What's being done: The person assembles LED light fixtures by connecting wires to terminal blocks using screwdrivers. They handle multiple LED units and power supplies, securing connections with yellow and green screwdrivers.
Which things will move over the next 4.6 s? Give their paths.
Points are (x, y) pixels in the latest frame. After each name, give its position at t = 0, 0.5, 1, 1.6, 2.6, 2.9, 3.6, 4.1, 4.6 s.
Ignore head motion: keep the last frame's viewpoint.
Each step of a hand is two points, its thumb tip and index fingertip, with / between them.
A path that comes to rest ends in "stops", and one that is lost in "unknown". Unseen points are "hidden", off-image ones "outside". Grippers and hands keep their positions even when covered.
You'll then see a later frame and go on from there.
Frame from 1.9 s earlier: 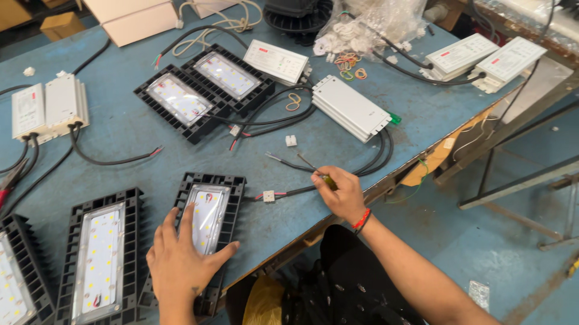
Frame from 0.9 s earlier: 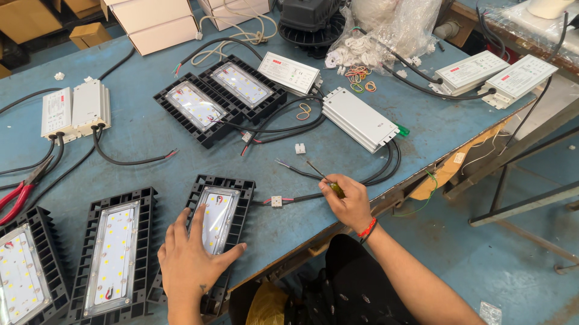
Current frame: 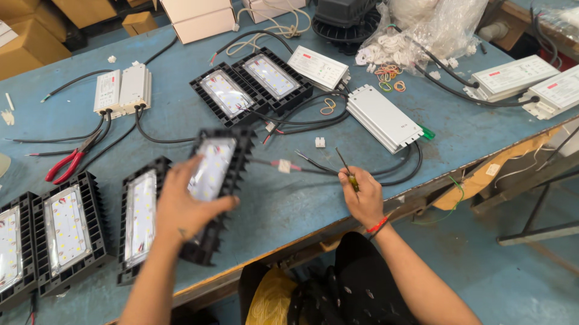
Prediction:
yellow-handled screwdriver: (350, 176) (348, 190) (270, 213) (287, 180) hidden hidden hidden hidden (378, 143)
black LED light module: (208, 185) (226, 198) (226, 196) (245, 174) (289, 73) (299, 72) (297, 62) (287, 45) (279, 54)
black LED light module: (141, 217) (141, 217) (141, 217) (193, 203) (236, 94) (235, 89) (237, 78) (234, 63) (227, 68)
silver power supply with black cables: (384, 118) (384, 118) (384, 118) (384, 118) (384, 118) (384, 118) (384, 118) (384, 118) (359, 104)
left hand: (232, 204)/(199, 158) (261, 214)/(212, 174) (253, 200)/(205, 177) (185, 209)/(175, 213) (222, 94)/(216, 99) (221, 92)/(212, 99) (256, 117)/(221, 107) (252, 103)/(216, 93) (274, 176)/(257, 156)
right hand: (340, 175)/(345, 170) (331, 186)/(332, 187) (253, 225)/(255, 205) (273, 194)/(270, 174) (307, 72)/(304, 78) (317, 73)/(324, 89) (313, 58)/(310, 65) (302, 38)/(305, 48) (358, 150)/(373, 149)

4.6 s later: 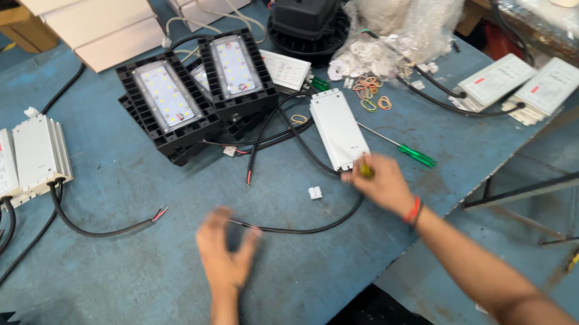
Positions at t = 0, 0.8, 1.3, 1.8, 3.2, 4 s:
yellow-handled screwdriver: (365, 168) (313, 136) (286, 100) (328, 192) (317, 188) (259, 191)
silver power supply with black cables: (339, 128) (329, 118) (322, 118) (336, 133) stops
left hand: (255, 231)/(228, 212) (276, 249)/(249, 233) (243, 301)/(231, 299) (327, 317)/(305, 307) outside outside
right hand: (345, 179)/(361, 175) (302, 142)/(316, 145) (274, 106)/(286, 102) (315, 199)/(322, 196) (313, 194)/(310, 196) (251, 201)/(254, 197)

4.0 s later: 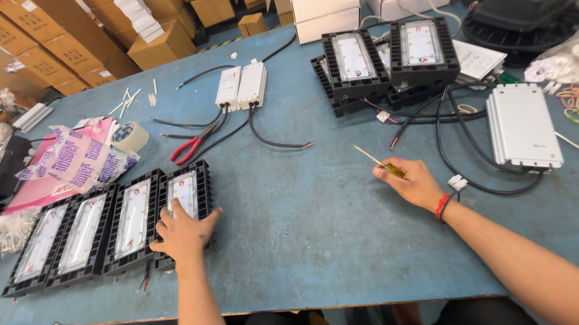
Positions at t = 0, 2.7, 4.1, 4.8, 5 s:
yellow-handled screwdriver: (387, 167) (433, 179) (407, 187) (427, 185) (422, 189)
black LED light module: (184, 206) (295, 203) (294, 154) stops
small white terminal block: (457, 182) (441, 183) (379, 245) (380, 217) (382, 213)
left hand: (216, 214)/(173, 201) (311, 208)/(297, 171) (385, 265)/(380, 226) (381, 211)/(384, 207) (378, 206)/(381, 202)
right hand: (377, 171)/(379, 172) (425, 192)/(432, 178) (398, 197)/(393, 185) (426, 191)/(424, 178) (422, 195)/(419, 181)

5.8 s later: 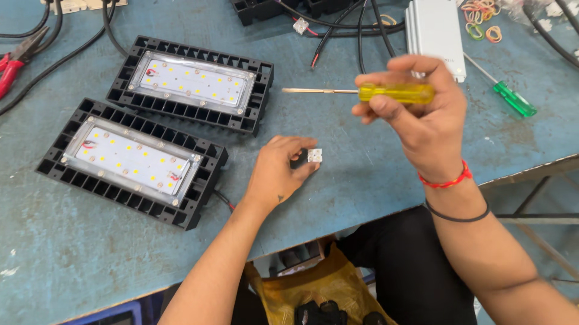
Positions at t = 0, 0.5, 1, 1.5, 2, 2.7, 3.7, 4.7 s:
yellow-handled screwdriver: (371, 92) (367, 101) (346, 116) (341, 125) (333, 129) (326, 133) (324, 135) (308, 142)
left hand: (317, 167)/(315, 143) (316, 172)/(314, 153) (317, 176)/(311, 159) (316, 180)/(313, 161) (317, 181)/(310, 164) (318, 180)/(308, 165) (318, 181)/(307, 166) (313, 175)/(304, 169)
right hand: (379, 100)/(394, 71) (368, 97)/(411, 45) (342, 119)/(363, 65) (337, 130)/(356, 73) (327, 137)/(341, 81) (320, 140)/(328, 92) (317, 139)/(325, 96) (340, 106)/(328, 132)

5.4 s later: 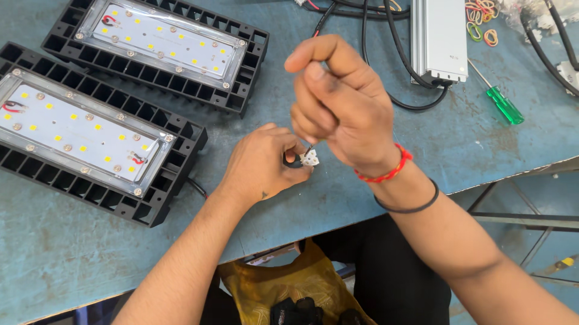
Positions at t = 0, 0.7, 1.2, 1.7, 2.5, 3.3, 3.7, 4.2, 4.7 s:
yellow-handled screwdriver: (309, 149) (312, 149) (314, 147) (320, 134) (318, 124) (321, 136) (325, 130) (318, 123) (317, 124)
right hand: (312, 75)/(290, 82) (323, 156)/(328, 135) (315, 158)/(315, 129) (320, 141)/(337, 110) (316, 136)/(325, 104) (325, 140)/(311, 119) (311, 139)/(323, 117) (318, 136)/(315, 107) (321, 137)/(312, 113)

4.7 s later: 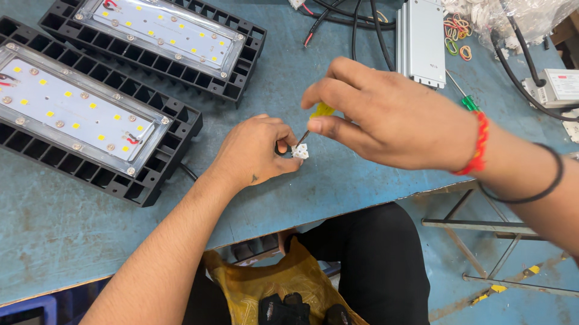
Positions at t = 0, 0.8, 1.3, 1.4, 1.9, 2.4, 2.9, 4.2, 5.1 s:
yellow-handled screwdriver: (318, 116) (336, 116) (328, 118) (328, 116) (332, 119) (329, 125) hidden (317, 134) (314, 127)
right hand: (322, 128)/(315, 105) (348, 111)/(349, 73) (325, 114)/(331, 83) (324, 114)/(329, 83) (322, 122)/(327, 96) (334, 131)/(330, 116) (325, 103)/(314, 138) (321, 135)/(326, 122) (332, 129)/(339, 104)

